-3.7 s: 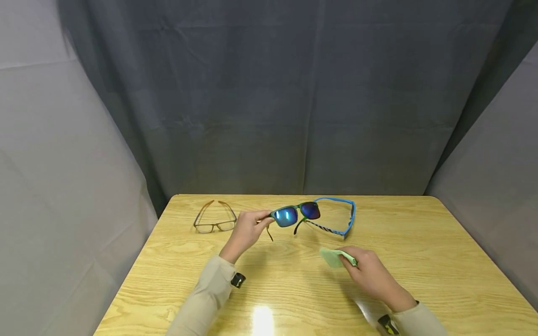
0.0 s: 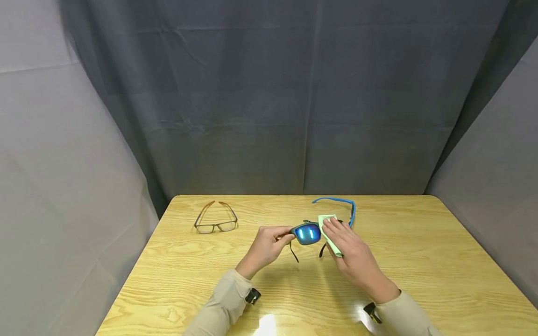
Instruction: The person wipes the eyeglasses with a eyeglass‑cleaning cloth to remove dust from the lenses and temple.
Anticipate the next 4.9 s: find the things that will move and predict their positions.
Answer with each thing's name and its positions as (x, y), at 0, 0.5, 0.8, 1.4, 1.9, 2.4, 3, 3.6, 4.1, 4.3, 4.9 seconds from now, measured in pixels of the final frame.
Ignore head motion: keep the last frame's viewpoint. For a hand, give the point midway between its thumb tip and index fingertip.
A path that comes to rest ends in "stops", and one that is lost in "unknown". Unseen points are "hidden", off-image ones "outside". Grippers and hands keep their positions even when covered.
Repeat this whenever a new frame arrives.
green sunglasses with blue mirrored lenses: (319, 232) (318, 233) (318, 234) (320, 236) (322, 238) (322, 235) (308, 219) (308, 224) (314, 239) stops
light green cleaning cloth: (329, 231) (323, 233) (320, 233) (316, 236) (313, 240) (311, 243) (328, 249) (345, 239) (349, 232) stops
left hand: (303, 232) (303, 232) (303, 231) (305, 233) (305, 235) (305, 233) (291, 221) (289, 225) (293, 235) (294, 238) (293, 233)
right hand: (332, 232) (328, 234) (326, 236) (322, 240) (317, 241) (320, 247) (334, 243) (355, 231) (353, 225) stops

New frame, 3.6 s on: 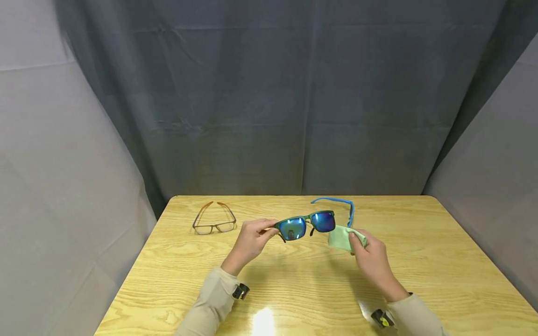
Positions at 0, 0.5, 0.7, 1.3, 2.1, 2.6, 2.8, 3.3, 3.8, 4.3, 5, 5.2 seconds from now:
green sunglasses with blue mirrored lenses: (308, 225) (314, 240) (315, 241) (314, 240) (308, 242) (305, 242) (304, 240) (302, 234) (303, 233) (308, 236) (312, 235) (313, 234)
light green cleaning cloth: (345, 239) (348, 232) (349, 233) (349, 233) (345, 232) (343, 232) (342, 232) (342, 232) (336, 234) (335, 233) (326, 238) (327, 238)
left hand: (288, 225) (293, 235) (294, 238) (293, 233) (289, 227) (284, 223) (286, 228) (287, 230) (288, 229) (294, 233) (297, 233) (299, 232)
right hand: (354, 231) (352, 225) (351, 226) (350, 226) (348, 228) (345, 230) (344, 231) (345, 230) (341, 231) (344, 235) (334, 246) (332, 246)

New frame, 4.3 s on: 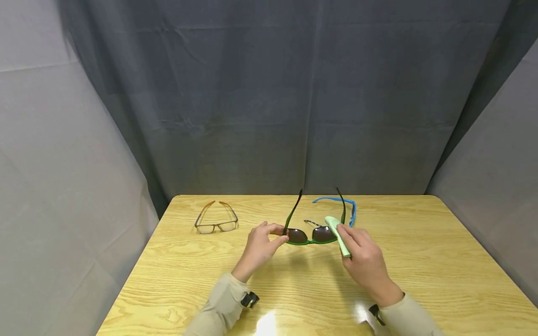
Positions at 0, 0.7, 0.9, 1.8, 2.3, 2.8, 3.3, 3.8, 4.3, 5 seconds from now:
light green cleaning cloth: (337, 232) (328, 237) (329, 237) (331, 235) (332, 236) (336, 234) (339, 232) (339, 230) (335, 233) (330, 240)
left hand: (296, 232) (299, 232) (301, 231) (304, 230) (305, 229) (304, 230) (307, 231) (308, 231) (309, 231) (304, 228)
right hand: (347, 234) (336, 245) (334, 245) (336, 242) (337, 243) (341, 241) (342, 237) (340, 234) (340, 236) (334, 241)

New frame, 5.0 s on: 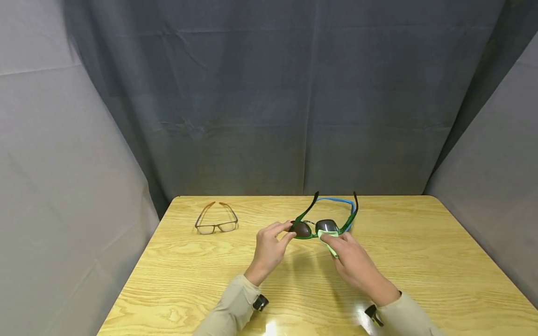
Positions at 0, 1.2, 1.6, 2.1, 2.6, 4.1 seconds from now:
green sunglasses with blue mirrored lenses: (314, 230) (325, 233) (325, 232) (326, 232) (328, 235) (328, 237)
light green cleaning cloth: (329, 240) (318, 237) stops
right hand: (333, 240) (327, 240) (326, 242) (327, 245) (326, 244) (320, 242)

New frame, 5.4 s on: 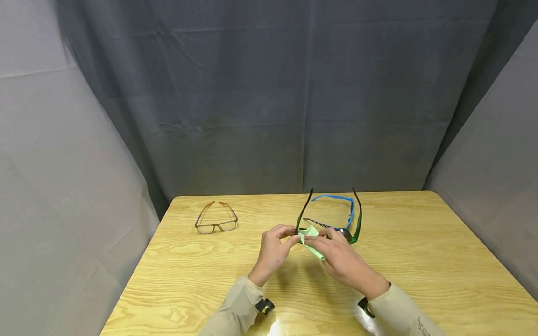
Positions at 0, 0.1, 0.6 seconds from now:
green sunglasses with blue mirrored lenses: (325, 235) (324, 235) (313, 228)
light green cleaning cloth: (311, 240) (310, 241) (313, 252)
left hand: (307, 231) (306, 230) (296, 225)

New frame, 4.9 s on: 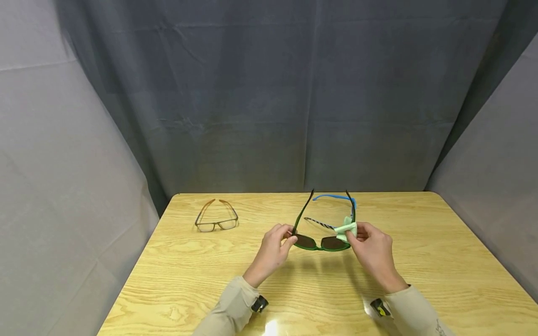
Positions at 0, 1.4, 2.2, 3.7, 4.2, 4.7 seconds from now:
green sunglasses with blue mirrored lenses: (320, 241) (322, 255) (324, 260) (305, 257) stops
light green cleaning cloth: (346, 229) (354, 224) (358, 221) (357, 220) (347, 225) (334, 230)
left hand: (305, 233) (308, 244) (310, 248) (302, 240) stops
right hand: (355, 227) (364, 220) (368, 218) (368, 217) (357, 222) (340, 231)

